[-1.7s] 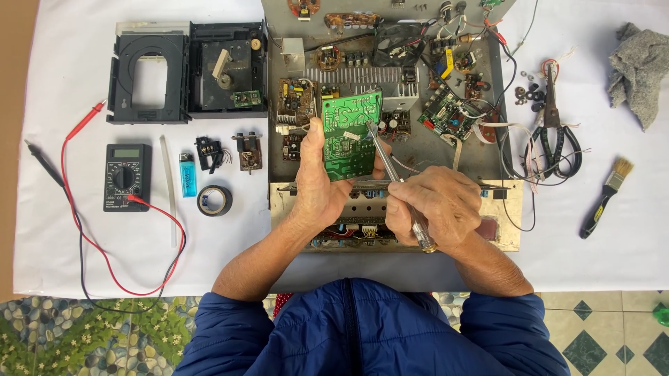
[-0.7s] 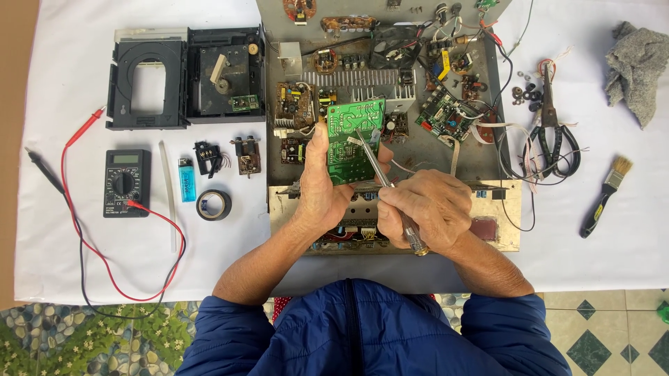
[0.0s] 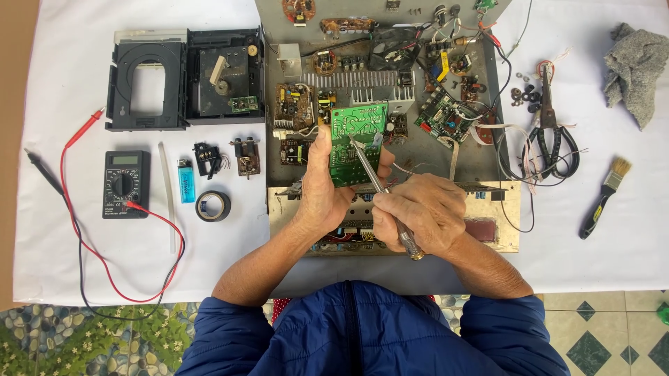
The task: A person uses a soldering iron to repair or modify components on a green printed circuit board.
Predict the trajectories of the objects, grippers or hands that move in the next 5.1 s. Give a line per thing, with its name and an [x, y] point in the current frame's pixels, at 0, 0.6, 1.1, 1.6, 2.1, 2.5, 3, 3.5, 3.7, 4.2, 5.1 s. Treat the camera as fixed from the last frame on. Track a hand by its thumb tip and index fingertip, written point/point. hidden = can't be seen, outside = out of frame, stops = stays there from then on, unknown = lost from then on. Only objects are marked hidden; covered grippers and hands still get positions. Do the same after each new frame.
green circuit board: [358, 143] [360, 144] [362, 145] [362, 145] [363, 146] [364, 147] [364, 147] [365, 148] stops
left hand: [319, 131]/[374, 135] [321, 130]/[382, 144] [324, 130]/[385, 145] [322, 130]/[383, 142] [325, 130]/[384, 143] [328, 130]/[385, 142] [331, 131]/[381, 139] [320, 133]/[378, 143] [327, 132]/[380, 143] [337, 134]/[378, 138] [336, 135]/[385, 143]

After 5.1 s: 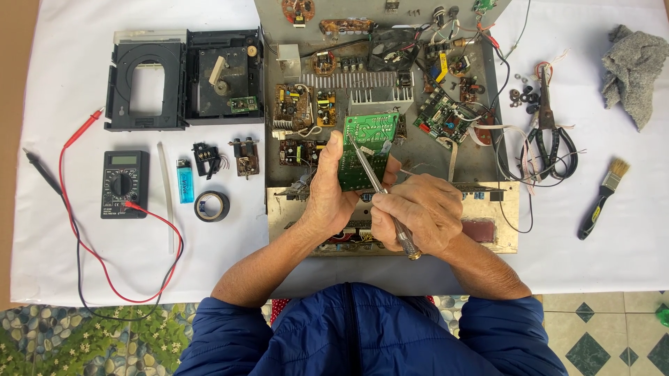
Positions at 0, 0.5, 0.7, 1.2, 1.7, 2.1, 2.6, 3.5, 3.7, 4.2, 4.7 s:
green circuit board: [369, 150] [370, 151] [370, 151] [366, 151] [352, 141] [355, 138] [363, 149] [361, 147] stops
clear-handled tester screwdriver: [385, 198] [386, 196] [386, 195] [415, 186] [397, 187] [401, 185] [400, 186] [397, 188] [391, 185] [400, 186] [404, 184]
left hand: [335, 136]/[384, 144] [337, 138]/[386, 148] [338, 137]/[387, 147] [336, 140]/[382, 144] [319, 124]/[375, 130] [323, 119]/[374, 128] [333, 134]/[375, 138] [337, 130]/[369, 125] [329, 133]/[369, 131] [329, 136]/[373, 133] [325, 132]/[373, 133]
right hand: [376, 211]/[378, 197] [379, 212]/[380, 196] [377, 210]/[379, 193] [409, 198]/[412, 187] [389, 197]/[393, 187] [391, 194]/[397, 181] [389, 196]/[391, 181] [387, 193]/[391, 181] [374, 204]/[382, 179] [388, 197]/[389, 178] [391, 191]/[395, 178]

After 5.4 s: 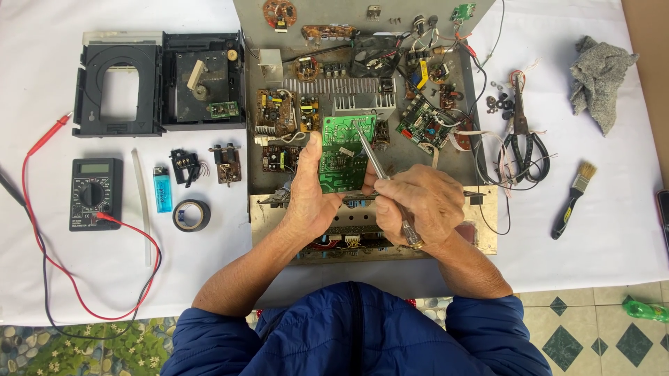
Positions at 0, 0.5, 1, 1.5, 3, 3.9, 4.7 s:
left hand: [313, 146]/[358, 145] [311, 142]/[360, 142] [313, 144]/[353, 136] [307, 141]/[357, 140] [302, 135]/[352, 135] stops
right hand: [376, 198]/[381, 184] [377, 194]/[381, 180] [381, 190]/[384, 178] [383, 189]/[384, 178] [381, 198]/[382, 188] [383, 201]/[385, 196] [375, 204]/[376, 197]

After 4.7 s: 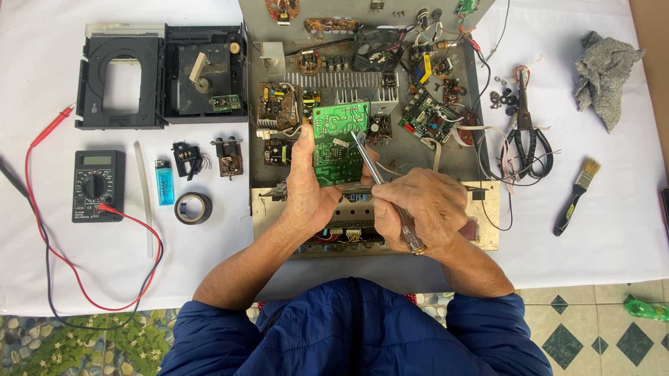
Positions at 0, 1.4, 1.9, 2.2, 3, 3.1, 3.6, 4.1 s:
green circuit board: [340, 145] [346, 147] [349, 148] [351, 149] [355, 151] stops
left hand: [302, 130]/[357, 131] [311, 131]/[361, 135] [314, 132]/[365, 138] [316, 132]/[365, 139] [325, 135]/[367, 139] stops
right hand: [377, 198]/[378, 191] [368, 206]/[366, 195] [371, 210]/[367, 197] [369, 211]/[367, 195] [372, 206]/[371, 190] [371, 204]/[370, 191] [373, 203]/[375, 188] [376, 202]/[379, 186]

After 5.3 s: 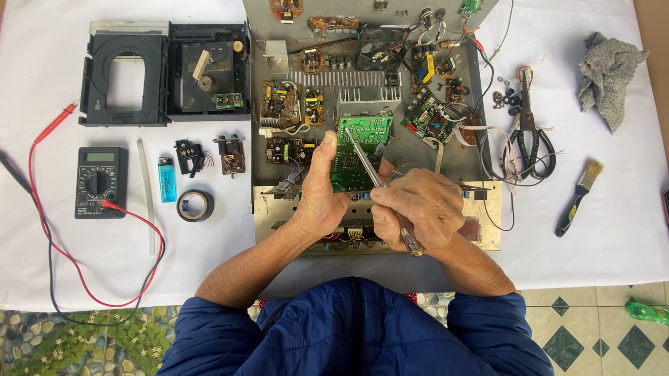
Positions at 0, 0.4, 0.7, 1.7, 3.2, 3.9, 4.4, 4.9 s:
green circuit board: [362, 153] [362, 153] [361, 152] [356, 151] [342, 141] [342, 140] [342, 140] [351, 143]
clear-handled tester screwdriver: [383, 192] [379, 194] [378, 195] [374, 202] [359, 198] [355, 199] [358, 198] [371, 198]
left hand: [336, 135]/[366, 138] [337, 135]/[373, 141] [333, 138]/[363, 136] [323, 134]/[373, 145] [306, 127]/[361, 137] [307, 126]/[361, 136] [303, 126]/[363, 136] [318, 131]/[371, 139]
right hand: [375, 206]/[377, 191] [372, 208]/[372, 194] [369, 209]/[370, 195] [366, 216]/[367, 202] [352, 219]/[345, 200] [346, 217]/[340, 200] [348, 214]/[339, 197] [354, 220]/[353, 197]

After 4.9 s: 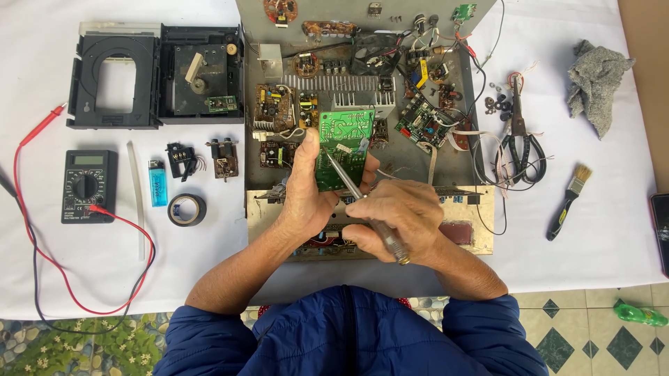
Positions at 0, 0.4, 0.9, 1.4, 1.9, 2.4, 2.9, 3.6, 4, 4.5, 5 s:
clear-handled tester screwdriver: [365, 205] [379, 199] [378, 204] [376, 204] [380, 201] [375, 205] [372, 205] stops
left hand: [312, 137]/[365, 145] [313, 140]/[358, 137] [317, 138]/[365, 144] [322, 135]/[365, 140] [332, 138]/[362, 140] [325, 137]/[361, 137] [319, 138]/[361, 140] stops
right hand: [348, 227]/[347, 204] [372, 219]/[365, 202] [372, 223]/[363, 204] [368, 218]/[361, 208] [371, 213]/[364, 203] [366, 217]/[359, 208] [365, 220]/[357, 211] [364, 217]/[358, 207] [362, 222]/[353, 212] stops

